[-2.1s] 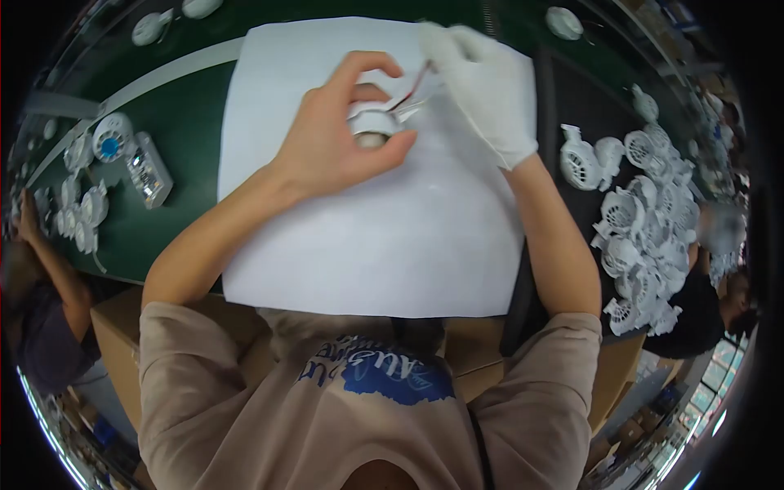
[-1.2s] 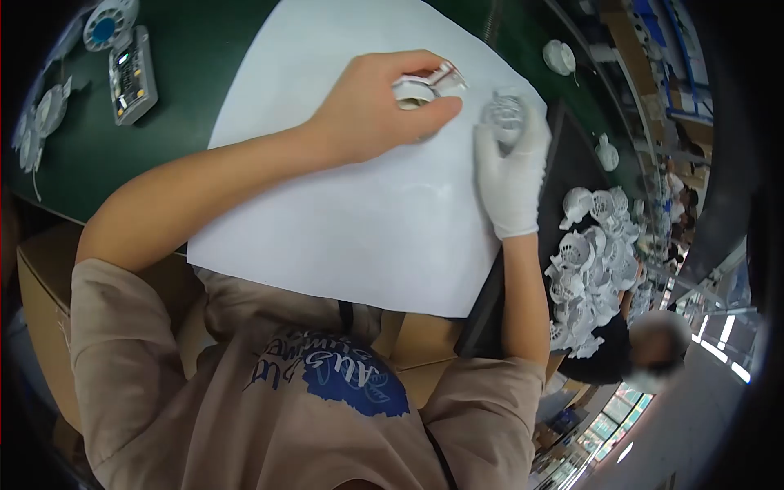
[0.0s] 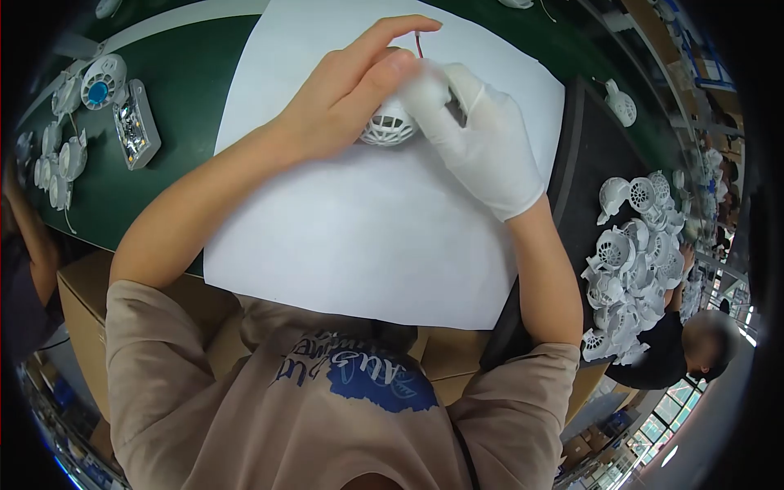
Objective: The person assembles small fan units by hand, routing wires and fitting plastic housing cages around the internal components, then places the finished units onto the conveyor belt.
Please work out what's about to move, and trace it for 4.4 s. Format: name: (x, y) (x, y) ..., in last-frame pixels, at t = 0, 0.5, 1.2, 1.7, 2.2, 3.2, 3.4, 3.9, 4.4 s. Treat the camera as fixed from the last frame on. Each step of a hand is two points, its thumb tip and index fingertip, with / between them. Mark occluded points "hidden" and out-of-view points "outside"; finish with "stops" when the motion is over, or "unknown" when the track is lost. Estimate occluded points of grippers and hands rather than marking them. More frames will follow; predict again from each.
white fan housing with motor and wires: (390, 108) (388, 112) (380, 119) (387, 122) outside hidden hidden hidden hidden
white fan housing with motor and wires: (517, 2) hidden hidden hidden hidden (398, 67) (388, 75) (414, 117) (413, 159)
white plastic fan cage cover: (388, 121) (388, 129) (379, 131) (383, 137) outside hidden hidden hidden hidden
left hand: (404, 54)/(426, 67) (409, 65)/(408, 81) (390, 55)/(415, 45) (412, 78)/(421, 98) outside (426, 83)/(414, 45) (421, 98)/(414, 68) (431, 140)/(442, 105) (438, 180)/(452, 155)
right hand: (415, 107)/(430, 94) (407, 105)/(425, 122) (426, 80)/(409, 100) (396, 121)/(396, 126) (421, 92)/(424, 109) (454, 58)/(449, 85) (489, 46)/(481, 54) (489, 44)/(484, 52) (633, 176)/(622, 142)

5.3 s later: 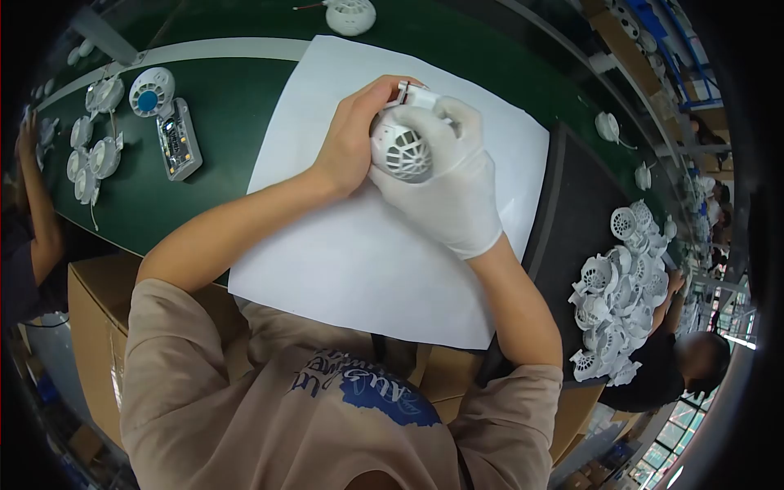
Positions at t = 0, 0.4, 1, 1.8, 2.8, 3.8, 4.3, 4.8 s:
white fan housing with motor and wires: (398, 135) (384, 139) (395, 149) (372, 148) (383, 166) (325, 7) stops
white fan housing with motor and wires: (606, 126) (606, 126) (606, 126) (606, 126) hidden (481, 66) (421, 139) (425, 141)
white plastic fan cage cover: (403, 148) (389, 150) (393, 159) (374, 159) hidden (325, 4) stops
left hand: (384, 88)/(419, 97) (378, 90)/(418, 102) (401, 107)/(414, 106) (389, 87)/(401, 135) (411, 143)/(414, 153) (487, 88)/(472, 50) (437, 158)/(434, 118) (438, 149)/(437, 120)
right hand: (388, 164)/(403, 112) (381, 168)/(388, 120) (415, 150)/(431, 139) (395, 161)/(403, 191) (386, 176)/(402, 180) (524, 87)/(511, 79) (445, 113)/(443, 116) (485, 102)/(488, 107)

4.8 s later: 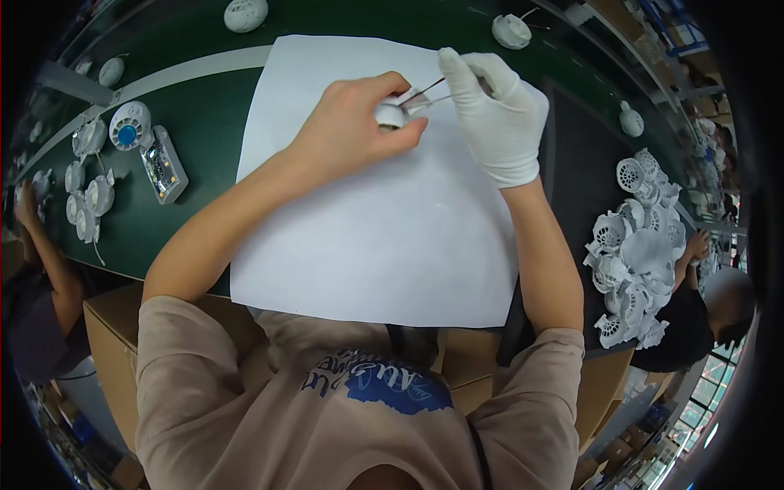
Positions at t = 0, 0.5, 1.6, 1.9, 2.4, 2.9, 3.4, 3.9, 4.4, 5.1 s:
white fan housing with motor and wires: (392, 116) (409, 189) (371, 110) (374, 91) (379, 109) (381, 132) (367, 133) (381, 148) (379, 153) outside
white fan housing with motor and wires: (511, 31) (511, 31) (511, 31) (511, 31) (511, 31) hidden hidden hidden hidden (217, 3)
white plastic fan cage cover: (630, 174) (630, 174) (495, 140) (407, 100) (395, 119) (383, 139) (370, 143) (383, 160) (320, 62) outside
left hand: (411, 123)/(405, 94) (424, 205)/(441, 186) (393, 98)/(391, 86) (337, 58)/(369, 60) (350, 67)/(386, 70) (394, 108)/(398, 102) (349, 68)/(377, 112) (381, 110)/(413, 90) (380, 102)/(388, 127) outside
right hand: (445, 64)/(452, 69) (493, 133)/(495, 127) (476, 154)/(499, 126) (380, 126)/(385, 64) (359, 133)/(369, 84) (380, 128)/(400, 131) (376, 139)/(395, 167) (399, 99)/(393, 123) (367, 153)/(382, 163) (399, 106)/(404, 116)

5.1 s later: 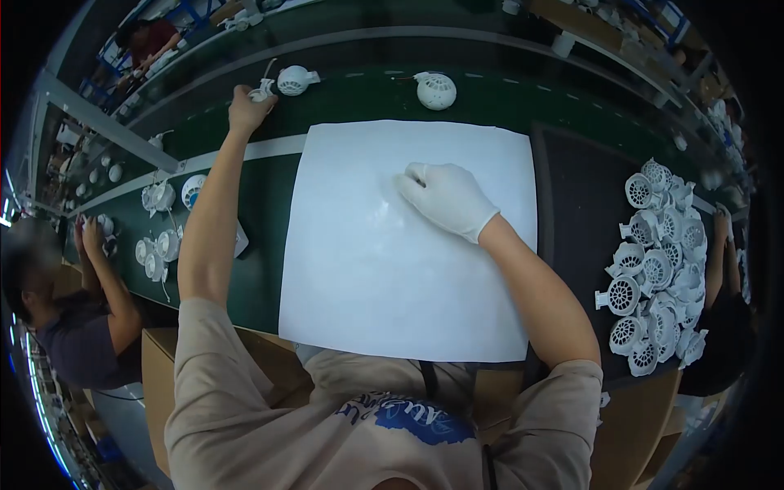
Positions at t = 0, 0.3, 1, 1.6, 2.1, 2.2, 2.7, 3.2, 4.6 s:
white fan housing with motor and wires: (258, 96) (323, 120) (361, 185) (365, 203) (377, 207) (390, 227) (383, 232) (376, 212) (346, 187)
white plastic fan cage cover: (639, 190) (639, 190) (639, 190) (639, 190) (639, 190) (639, 190) (630, 201) (548, 148) (363, 196)
left hand: (273, 91)/(251, 84) (352, 136)/(326, 98) (386, 189)/(381, 166) (396, 205)/(390, 185) (404, 221)/(400, 195) (415, 233)/(412, 201) (407, 246)/(413, 234) (396, 205)/(401, 200) (314, 155)/(361, 153)
right hand: (405, 177)/(414, 185) (402, 161)/(403, 175) (396, 175)/(405, 186) (370, 185)/(375, 207) (408, 159)/(415, 160) (412, 158)/(413, 169) (611, 203)/(618, 203) (533, 173)/(530, 143) (352, 208)/(339, 180)

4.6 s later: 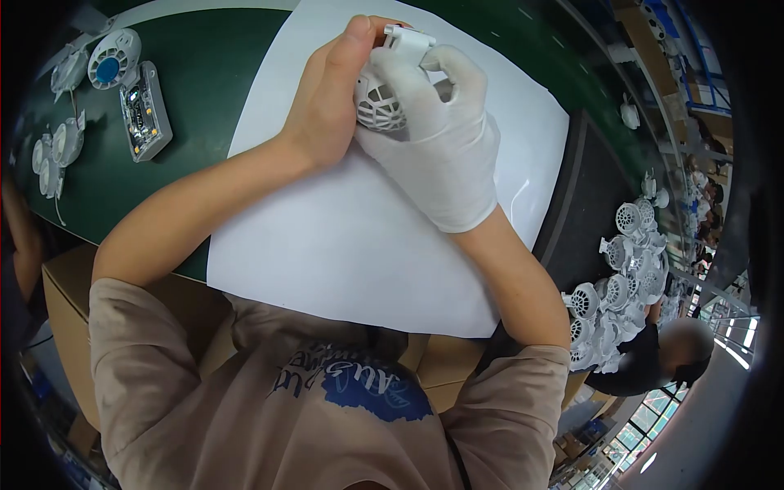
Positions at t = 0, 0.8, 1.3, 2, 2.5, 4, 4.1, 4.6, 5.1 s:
white fan housing with motor and wires: (386, 88) (403, 102) (374, 88) (390, 104) (394, 122) outside stops
white fan housing with motor and wires: (630, 115) (630, 115) (630, 115) (630, 115) (630, 115) outside outside (382, 66) (443, 93)
white plastic fan cage cover: (383, 103) (370, 103) (364, 103) (378, 123) (387, 137) outside stops
left hand: (352, 15)/(414, 44) (457, 58)/(449, 36) outside/(397, 64) (372, 91)/(417, 75) (431, 65)/(439, 76) (411, 81)/(421, 45) (409, 61)/(407, 26) (428, 89)/(423, 59) (422, 95)/(422, 66)
right hand: (367, 117)/(372, 70) (383, 99)/(409, 105) (388, 100)/(404, 139) (371, 103)/(397, 83) (403, 98)/(403, 106) outside outside (471, 60)/(471, 38) (453, 96)/(445, 105)

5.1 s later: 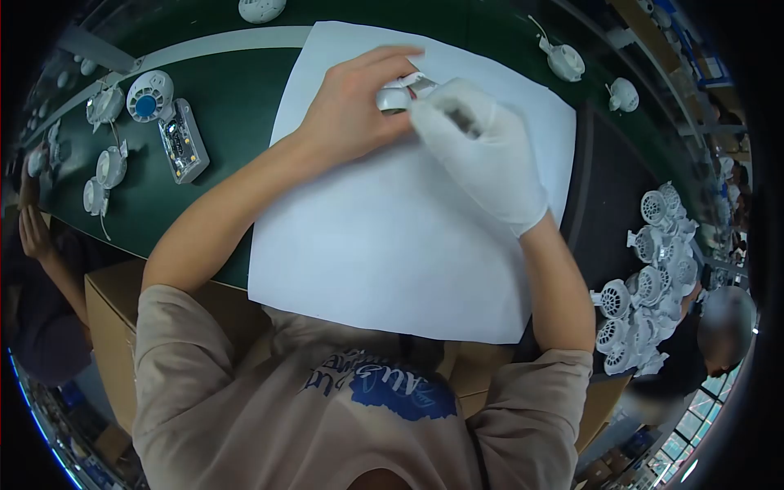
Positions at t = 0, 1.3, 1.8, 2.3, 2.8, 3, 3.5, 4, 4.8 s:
white fan housing with motor and wires: (394, 98) (372, 91) (377, 84) (395, 123) (402, 119) (387, 113) (392, 139) (397, 142) outside
white fan housing with motor and wires: (565, 61) (565, 61) (565, 61) (565, 61) hidden hidden hidden hidden outside
white plastic fan cage cover: hidden (479, 82) (427, 131) (393, 135) (400, 125) (384, 123) (388, 147) (392, 152) outside
left hand: (417, 108)/(414, 81) (406, 80)/(404, 61) (396, 70)/(396, 61) (363, 71)/(429, 77) (413, 92)/(421, 88) (382, 58)/(409, 75) (392, 80)/(424, 58) (404, 89)/(436, 75) outside
right hand: (432, 102)/(430, 112) (477, 145)/(470, 117) (431, 147)/(438, 100) (395, 156)/(389, 99) (413, 114)/(437, 128) (418, 127)/(437, 151) (436, 98)/(432, 125) (416, 130)/(423, 131) (412, 135)/(406, 136)

